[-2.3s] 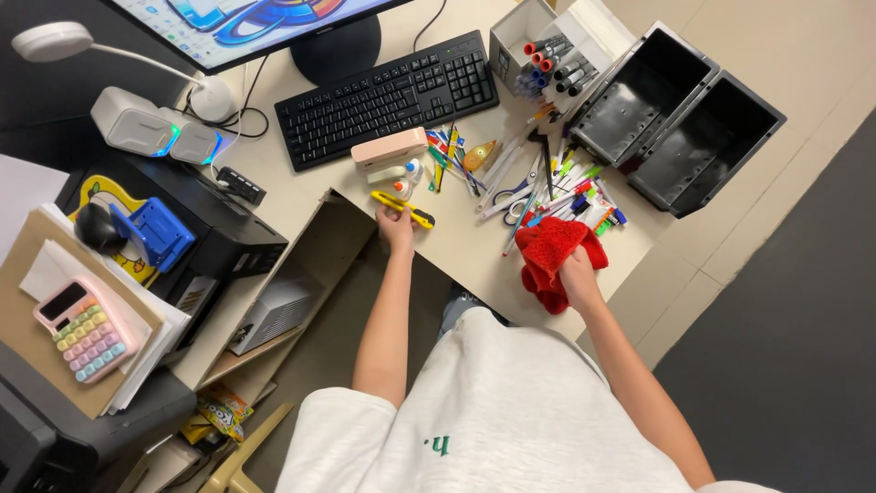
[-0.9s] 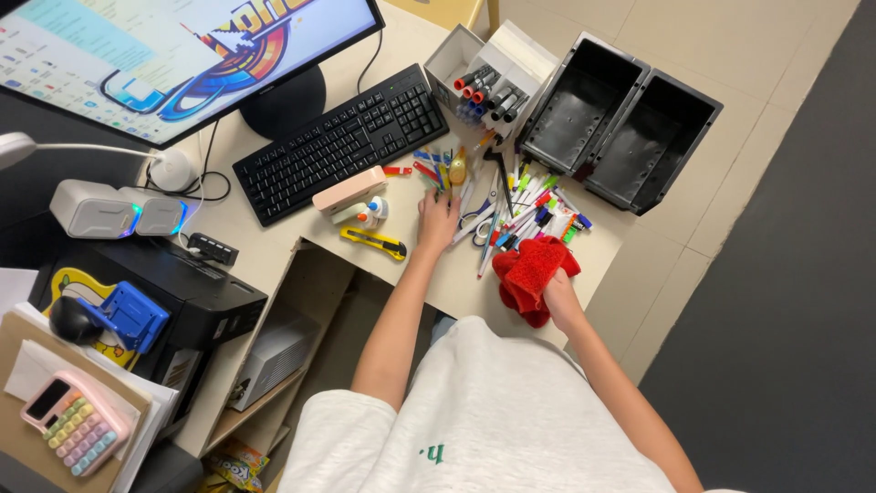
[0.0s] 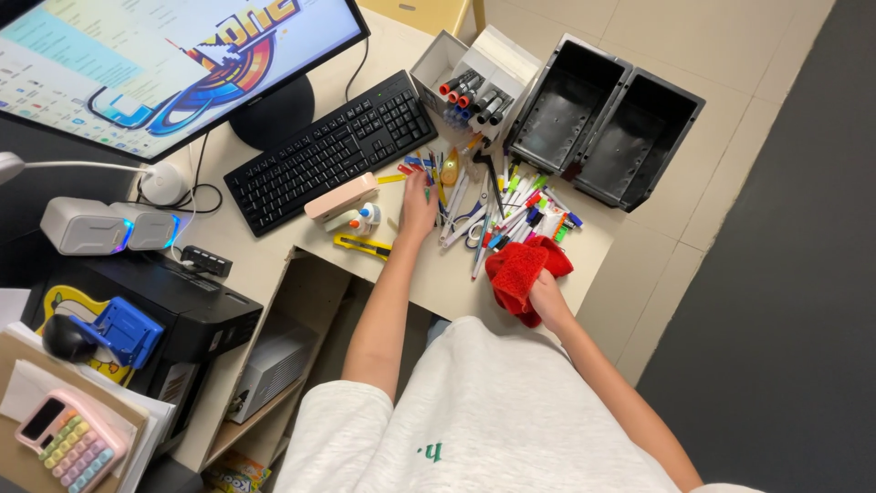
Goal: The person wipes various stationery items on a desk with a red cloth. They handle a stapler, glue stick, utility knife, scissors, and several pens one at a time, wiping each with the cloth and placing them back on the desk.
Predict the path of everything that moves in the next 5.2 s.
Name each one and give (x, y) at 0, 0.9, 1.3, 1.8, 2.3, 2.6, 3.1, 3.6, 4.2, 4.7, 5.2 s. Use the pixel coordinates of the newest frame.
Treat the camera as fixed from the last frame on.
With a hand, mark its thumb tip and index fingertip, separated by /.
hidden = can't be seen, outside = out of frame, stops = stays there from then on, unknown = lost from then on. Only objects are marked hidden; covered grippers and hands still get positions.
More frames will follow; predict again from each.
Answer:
left hand: (435, 185)/(425, 172) (430, 221)/(412, 205) (430, 225)/(410, 210) (418, 229)/(416, 220) (443, 220)/(439, 212) (461, 215)/(464, 205) (469, 235)/(459, 209) (467, 238)/(455, 216) (467, 238)/(453, 219) (449, 232)/(456, 221) (442, 235)/(445, 228)

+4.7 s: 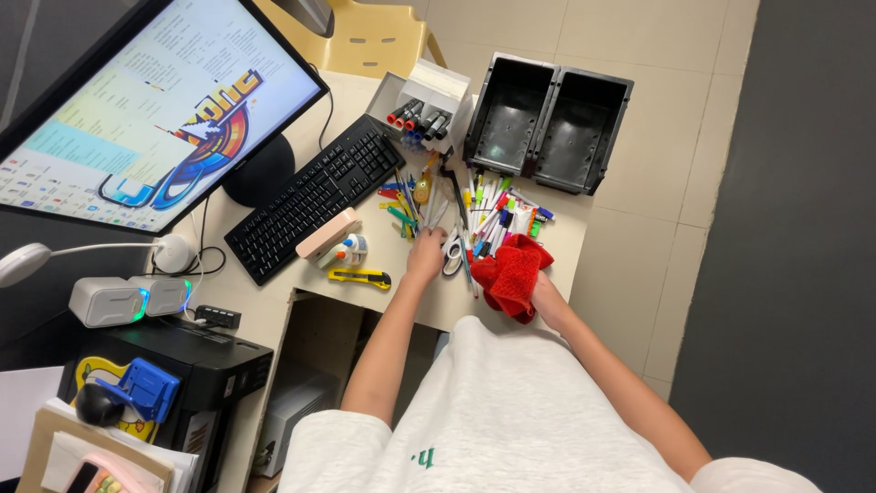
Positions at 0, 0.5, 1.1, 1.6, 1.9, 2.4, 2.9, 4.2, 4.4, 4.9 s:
red cloth: (509, 275) (509, 275) (510, 265) (518, 260) (522, 259) (525, 264) (523, 266) (523, 255) (530, 259) (525, 275)
blue-handled scissors: (453, 245) (454, 247) (460, 223) (502, 221) (502, 209) (516, 228) (511, 226) (518, 203) (538, 206) (524, 232)
left hand: (439, 247)/(443, 236) (434, 252)/(436, 244) (448, 233)/(451, 232) (493, 253)/(493, 246) (488, 238)/(493, 230) (505, 263)/(502, 258) (516, 250)/(507, 251) (492, 233)/(502, 206) (512, 249)/(520, 208) (509, 240)/(510, 234)
right hand: (518, 270)/(507, 267) (516, 270)/(506, 265) (512, 261)/(499, 256) (513, 237)/(511, 239) (517, 241)/(515, 208) (526, 237)/(524, 231) (525, 251)/(527, 234) (516, 238)/(516, 223) (525, 239)/(517, 214) (538, 231)/(500, 234)

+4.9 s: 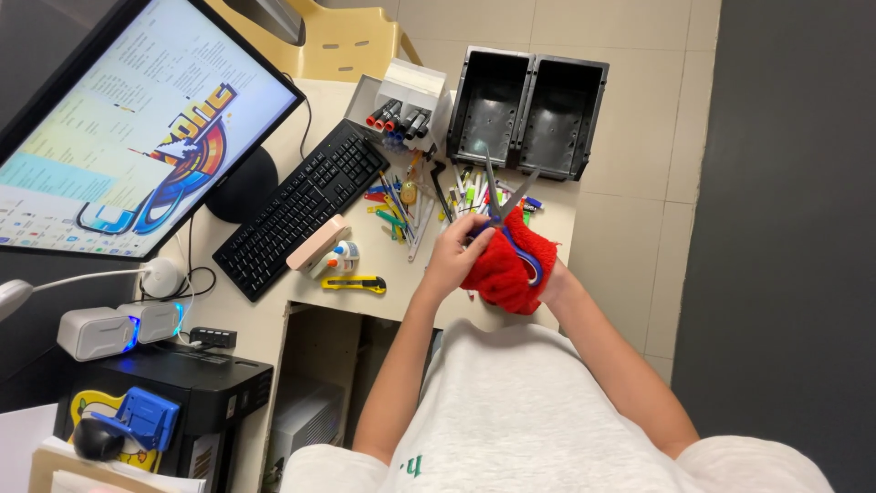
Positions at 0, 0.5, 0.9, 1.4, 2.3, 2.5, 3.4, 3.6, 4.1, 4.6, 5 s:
red cloth: (511, 266) (502, 256) (532, 227) (501, 269) (526, 244) (538, 245) (507, 285) (502, 279) (525, 237) (543, 244) (489, 253)
blue-handled scissors: (500, 223) (470, 215) (466, 222) (488, 236) (499, 277) (490, 279) (496, 279) (496, 278) (499, 284) (471, 249) (487, 268)
left hand: (491, 233)/(492, 227) (464, 224)/(464, 218) (474, 233)/(481, 222) (490, 255)/(489, 245) (498, 291)/(495, 287) (491, 294)/(489, 293) (483, 294)/(474, 303) (486, 295)/(476, 300) (496, 294)/(485, 290) (464, 239)/(479, 250) (499, 275)/(516, 274)
right hand: (518, 221)/(482, 228) (498, 246)/(496, 232) (557, 202)/(538, 193) (491, 242)/(489, 236) (558, 217)/(522, 210) (576, 231)/(516, 215) (502, 292)/(503, 278) (500, 279)/(498, 276) (550, 206)/(539, 200) (561, 217)/(522, 208) (485, 251)/(478, 240)

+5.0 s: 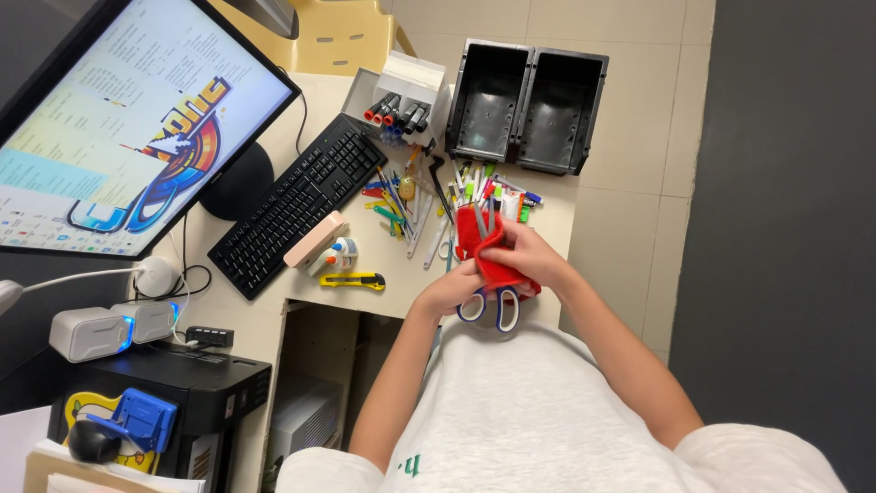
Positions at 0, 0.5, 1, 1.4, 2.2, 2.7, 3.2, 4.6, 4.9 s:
red cloth: (490, 251) (509, 233) (517, 242) (511, 242) (506, 242) (534, 232) (547, 243) (550, 215) (548, 223)
blue-handled scissors: (487, 266) (491, 286) (398, 273) (382, 287) (365, 265) (363, 259) stops
black drawing compass: (439, 183) (439, 183) (439, 183) (439, 183) (439, 183) (439, 183) (445, 184) (534, 261) (536, 263)
left hand: (499, 272)/(516, 272) (500, 285)/(508, 290) (403, 263)/(406, 262) (381, 285)/(375, 283) (373, 269)/(342, 276) (425, 244)/(427, 237) (463, 212)/(450, 210) (522, 278)/(515, 296) (532, 277)/(529, 297)
right hand: (486, 249)/(479, 238) (535, 185)/(524, 183) (551, 205)/(520, 203) (541, 203)/(512, 202) (530, 214)/(498, 211) (555, 212)/(516, 206) (577, 227)/(550, 210) (560, 187)/(526, 185) (555, 195)/(543, 192)

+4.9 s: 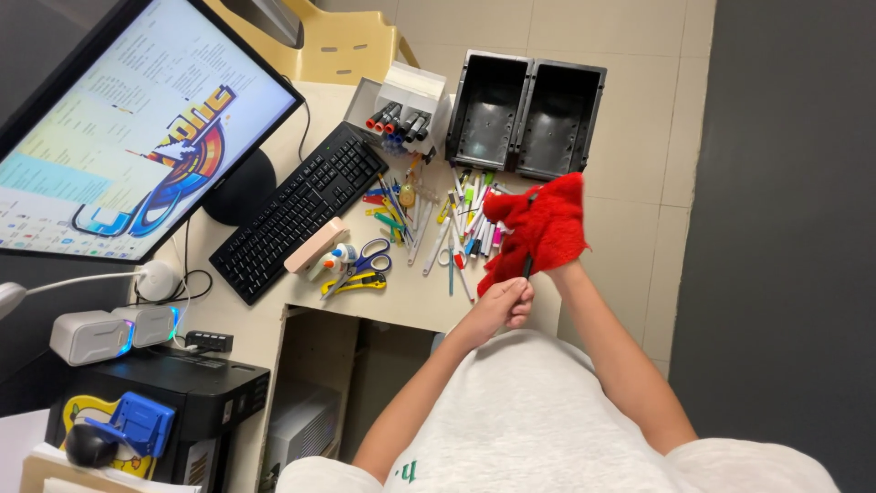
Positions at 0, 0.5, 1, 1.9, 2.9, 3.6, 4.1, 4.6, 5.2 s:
red cloth: (539, 227) (516, 242) (517, 265) (516, 267) (513, 277) (486, 258) (487, 263) (474, 269) (474, 269)
black drawing compass: (527, 267) (508, 194) (486, 215) (462, 229) (460, 236) (457, 271) (455, 292) (392, 311) (377, 275)
left hand: (524, 281)/(521, 300) (504, 270)/(496, 288) (490, 229)/(492, 223) (444, 210)/(460, 222) (447, 221)/(467, 231) (462, 235)/(482, 220) (442, 261)/(463, 269) (360, 302)/(363, 296) (365, 282)/(353, 284)
right hand: (546, 200)/(534, 197) (490, 233)/(497, 226) (489, 249)/(479, 239) (471, 235)/(464, 247) (490, 257)/(475, 264) (473, 243)/(481, 237) (473, 228)/(478, 225) (471, 241)/(458, 235) (479, 243)/(465, 241)

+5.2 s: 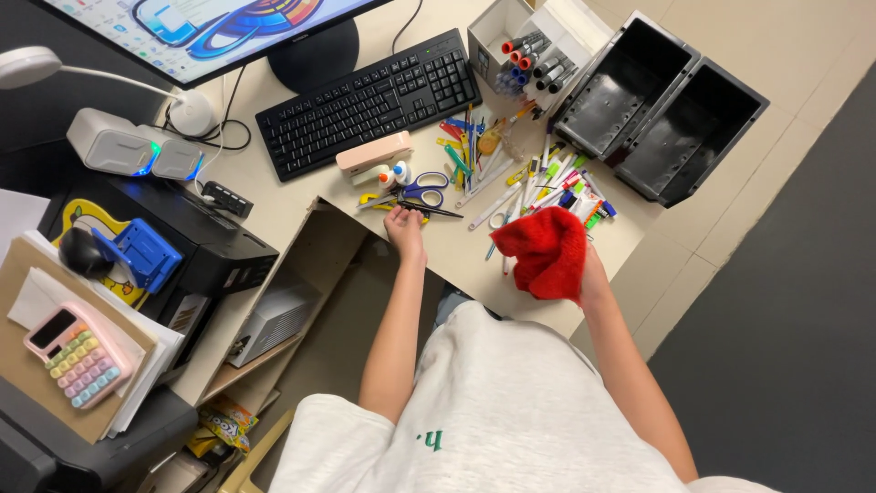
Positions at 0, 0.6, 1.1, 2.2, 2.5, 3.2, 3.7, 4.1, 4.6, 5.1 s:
red cloth: (545, 252) (680, 240) (682, 287) (618, 265) (618, 238) (618, 264) (627, 269) (601, 273) (581, 248) (585, 260)
yellow drawing compass: (519, 175) (519, 175) (519, 175) (544, 191) (584, 251) (604, 208) (578, 213) (575, 231) (537, 224) (507, 219)
left hand: (414, 210)/(399, 206) (484, 208)/(486, 201) (522, 181)/(523, 168) (543, 212)/(534, 211) (592, 266)/(578, 259) (583, 221)/(577, 232) (585, 203)/(582, 210) (587, 227)/(608, 216) (554, 226)/(572, 238) (470, 213)/(487, 212)
right hand: (565, 230)/(548, 220) (641, 246)/(620, 221) (713, 339)/(704, 315) (624, 224)/(633, 217) (618, 210)/(624, 205) (617, 210)/(603, 219) (604, 227)/(598, 229) (596, 236)/(581, 235) (568, 225)/(568, 211) (561, 227)/(558, 229)

